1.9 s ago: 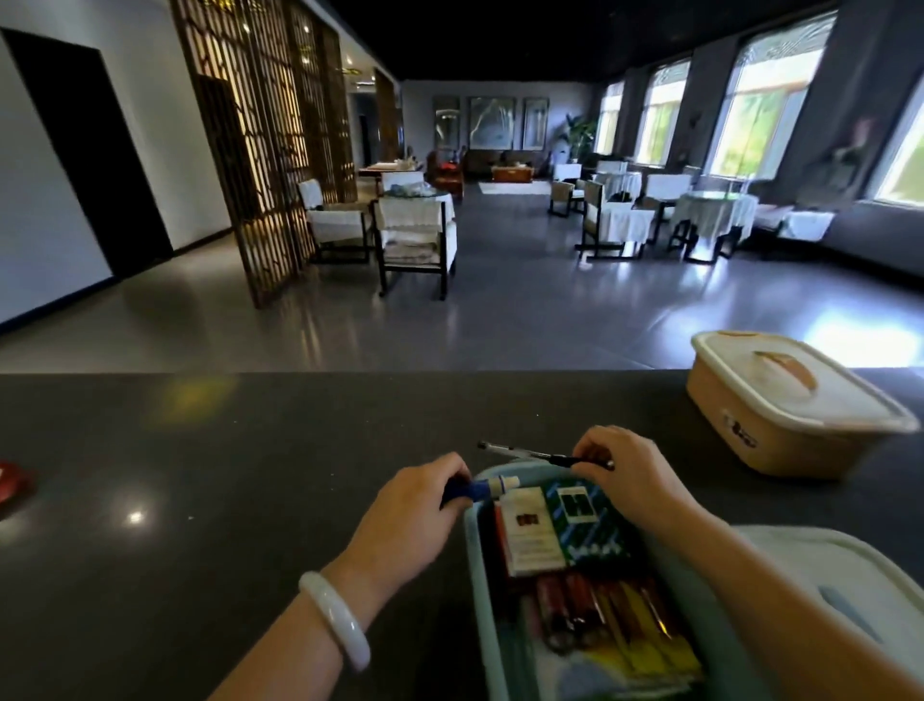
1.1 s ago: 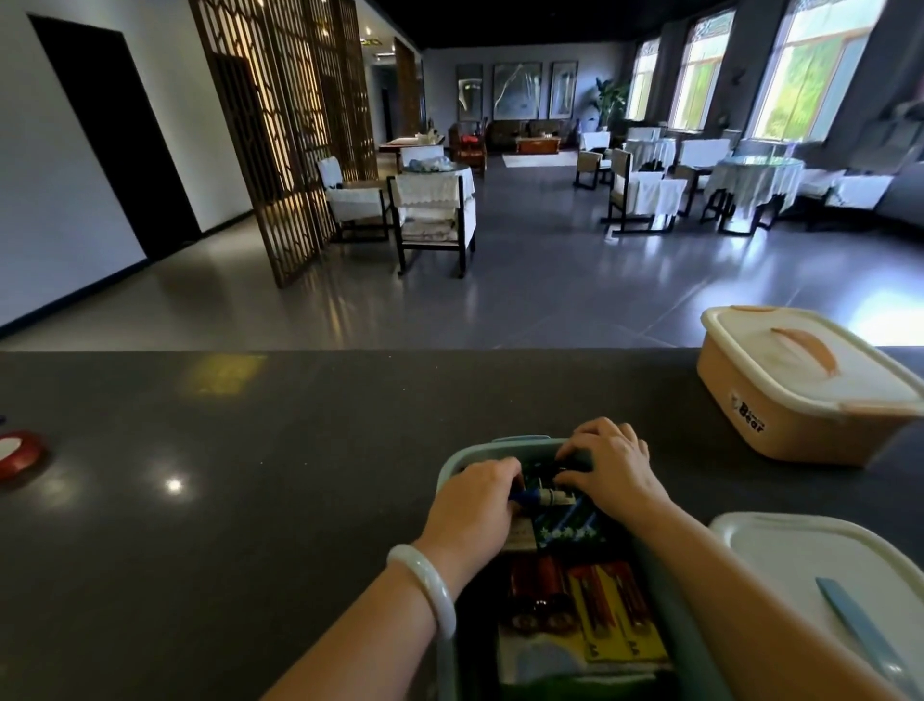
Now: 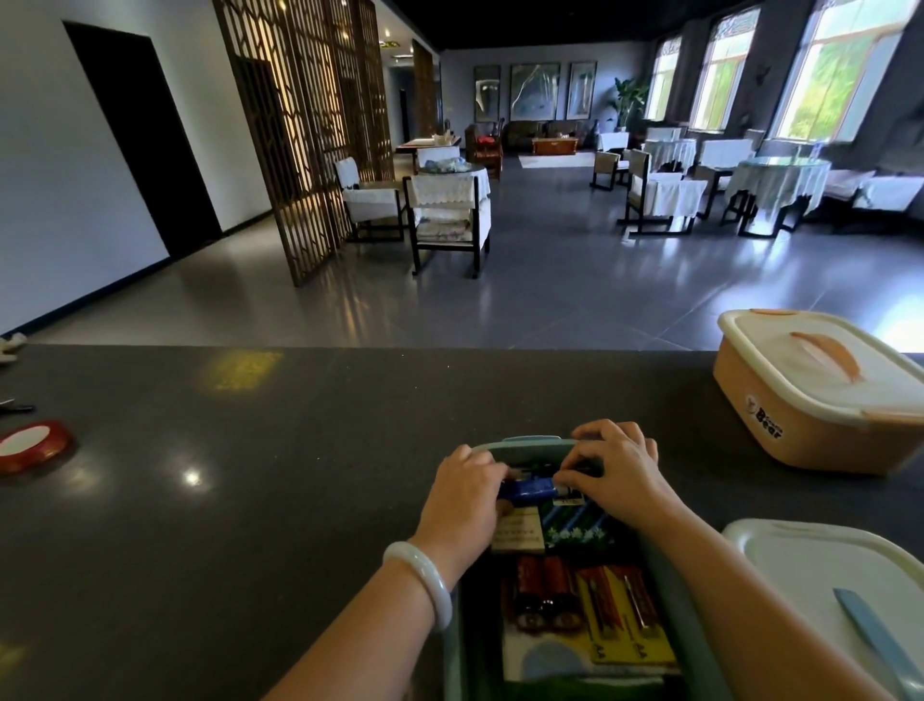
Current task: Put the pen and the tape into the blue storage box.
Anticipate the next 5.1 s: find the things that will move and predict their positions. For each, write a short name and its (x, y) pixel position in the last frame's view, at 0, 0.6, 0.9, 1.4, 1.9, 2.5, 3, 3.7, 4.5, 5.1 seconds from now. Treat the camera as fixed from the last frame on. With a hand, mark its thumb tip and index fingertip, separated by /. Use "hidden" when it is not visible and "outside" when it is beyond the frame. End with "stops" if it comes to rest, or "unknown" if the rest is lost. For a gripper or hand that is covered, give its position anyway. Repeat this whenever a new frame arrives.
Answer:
red tape roll: (30, 447) (30, 447) (30, 447) (30, 447) (30, 447) (25, 444) (60, 469) (248, 499) (516, 512) (507, 586)
left hand: (512, 480)/(523, 464) (511, 484)/(521, 465) (485, 458)/(486, 445) (219, 507)/(219, 473) outside outside outside (167, 495)/(179, 480) (472, 496)/(469, 480) (459, 503)/(462, 509)
right hand: (555, 475)/(563, 475) (555, 475)/(561, 475) (543, 455)/(536, 449) (329, 470)/(310, 446) (98, 486)/(89, 467) outside/(18, 418) (1, 499)/(45, 432) (180, 532)/(245, 443) (519, 521)/(533, 502) (486, 583)/(515, 546)

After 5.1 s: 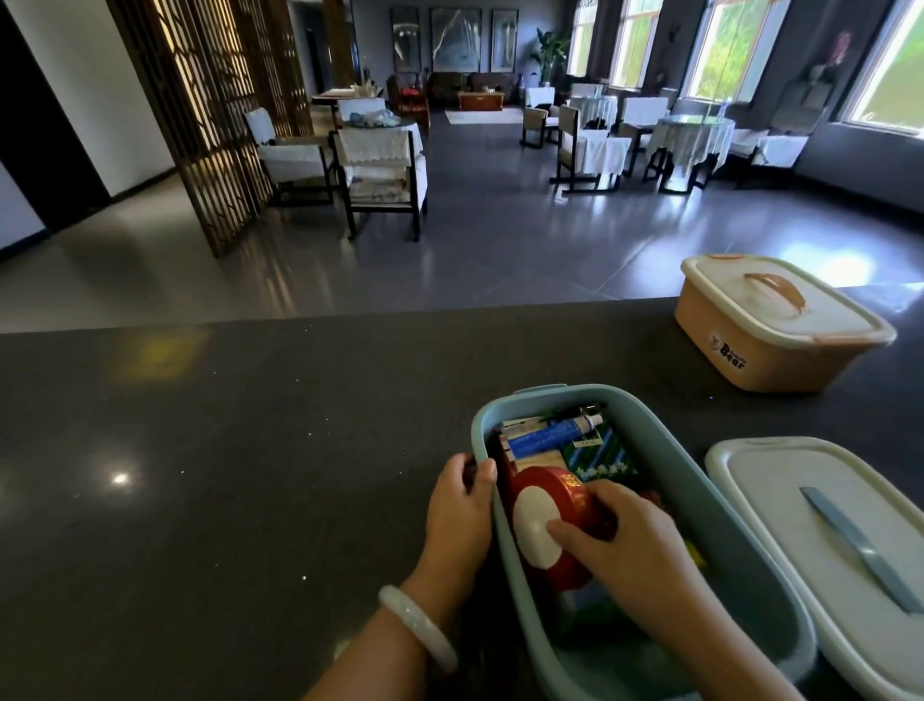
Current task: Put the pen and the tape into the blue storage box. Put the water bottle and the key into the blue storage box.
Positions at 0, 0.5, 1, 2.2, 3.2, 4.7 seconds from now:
red tape roll: (552, 526) (530, 526) (522, 530) (523, 532) hidden hidden
left hand: (492, 455)/(492, 461) (498, 452)/(478, 453) (495, 453)/(480, 451) (492, 457)/(485, 456) (194, 496)/(176, 462) outside
right hand: (546, 524)/(563, 487) (512, 538)/(532, 495) (527, 555)/(524, 511) (521, 547)/(526, 506) (242, 487)/(237, 459) outside

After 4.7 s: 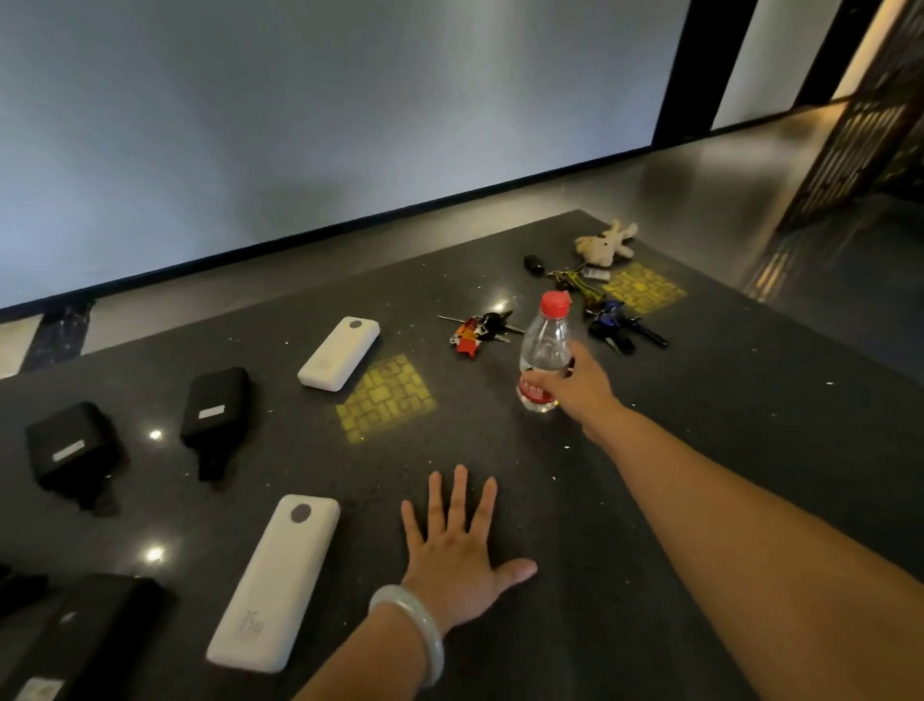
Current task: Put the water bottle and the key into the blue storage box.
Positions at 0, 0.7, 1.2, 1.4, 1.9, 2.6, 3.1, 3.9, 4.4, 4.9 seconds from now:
left hand: (533, 561)/(493, 476) outside/(842, 641) unknown
right hand: (527, 376)/(551, 345) outside unknown

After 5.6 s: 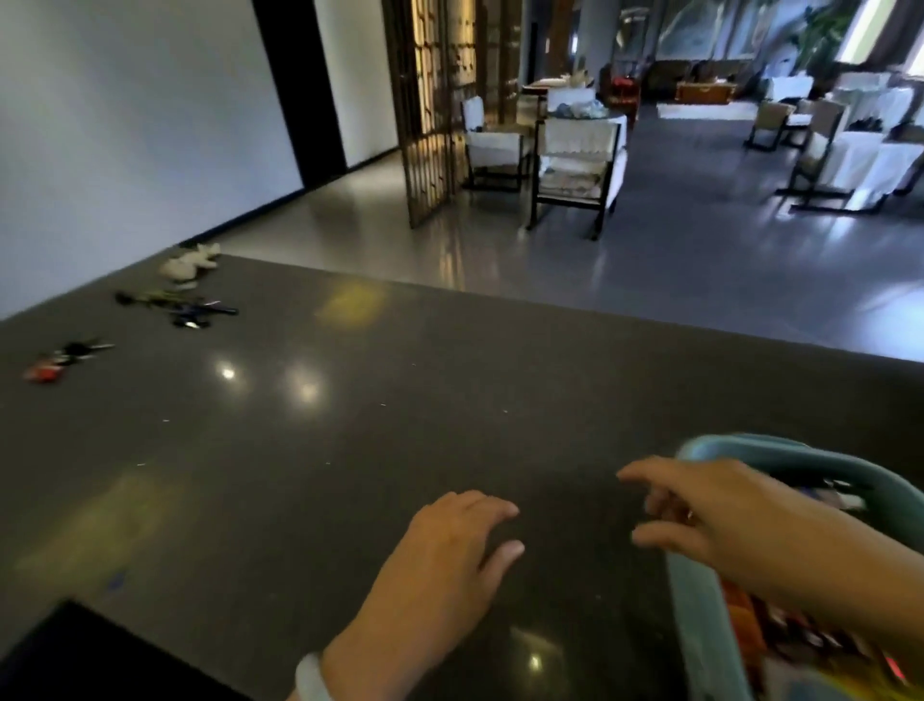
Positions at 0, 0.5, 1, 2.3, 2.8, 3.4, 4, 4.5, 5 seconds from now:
key bunch with blue fob and black strap: (198, 312) (198, 312) (198, 312) (163, 349) (155, 362) (148, 384) (267, 396) (578, 428) outside
key bunch with red-orange charm: (62, 361) (62, 361) (62, 361) (62, 361) (63, 352) (91, 405) (205, 409) (472, 435) (778, 582)
left hand: (530, 540)/(532, 495) (133, 453)/(140, 428) (84, 421)/(60, 399) (92, 387)/(67, 370) (84, 351)/(58, 327) (69, 426)/(73, 374) (199, 381)/(207, 376) (457, 388)/(493, 396) (825, 580)/(840, 556)
right hand: (621, 538)/(597, 475) (222, 448)/(235, 391) (72, 395)/(146, 367) (139, 353)/(150, 331) (140, 362)/(153, 346) (137, 386)/(140, 368) (286, 385)/(280, 365) (615, 412)/(612, 368) outside

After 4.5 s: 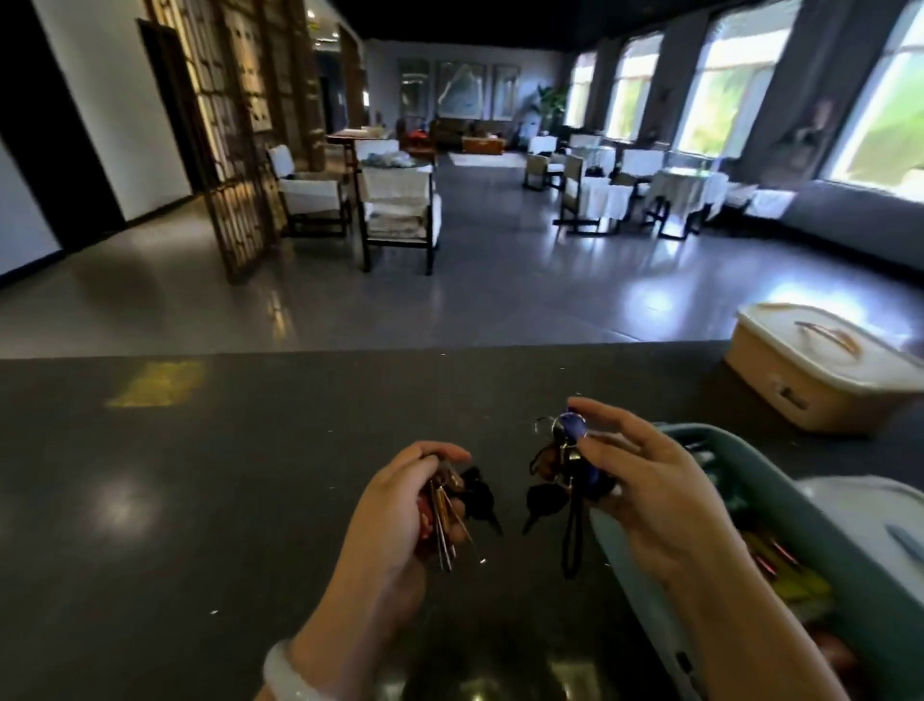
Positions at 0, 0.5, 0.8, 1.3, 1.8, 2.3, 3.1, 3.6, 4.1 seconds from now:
key bunch with blue fob and black strap: (569, 471) (895, 579) (832, 640) (802, 656) (821, 678) hidden hidden hidden hidden
key bunch with red-orange charm: (453, 506) (723, 542) (721, 569) (707, 579) (792, 565) (843, 617) (844, 654) (840, 651) (821, 639)
left hand: (430, 463)/(471, 462) (753, 528)/(758, 508) (746, 551)/(754, 533) (735, 557)/(742, 536) (820, 549)/(836, 536) (830, 632)/(840, 591) (836, 661)/(835, 623) (836, 654)/(837, 629) (838, 643)/(830, 621)
right hand: (582, 446)/(568, 409) (847, 552)/(828, 512) (804, 602)/(798, 601) (770, 675)/(734, 620) (846, 609)/(802, 509) (870, 632)/(844, 592) (868, 633)/(866, 624) (839, 612)/(824, 607) (841, 630)/(806, 602)

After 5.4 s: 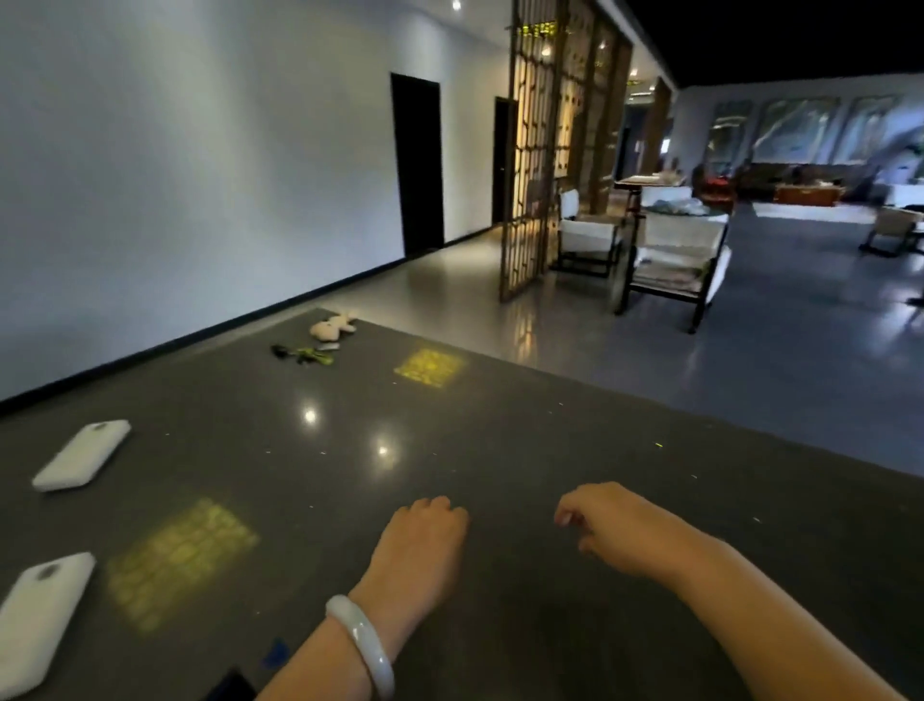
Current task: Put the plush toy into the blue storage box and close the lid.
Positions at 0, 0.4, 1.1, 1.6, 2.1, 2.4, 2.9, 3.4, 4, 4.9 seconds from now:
plush bear keychain with green strap: (331, 330) (331, 330) (331, 330) (327, 328) (318, 361) (338, 430) (344, 453) (408, 469) (758, 529) outside
left hand: (457, 540)/(461, 516) (309, 474)/(308, 456) (268, 403)/(255, 392) (271, 409)/(256, 392) (268, 412)/(255, 396) (297, 424)/(293, 395) (321, 465)/(359, 434) (397, 469)/(411, 427) (815, 574)/(788, 485) outside
right hand: (580, 544)/(554, 520) (381, 463)/(391, 432) (317, 385)/(330, 367) (318, 362)/(327, 357) (319, 435)/(327, 431) (394, 483)/(399, 478) (373, 502)/(379, 482) (451, 515)/(459, 498) (901, 582)/outside outside

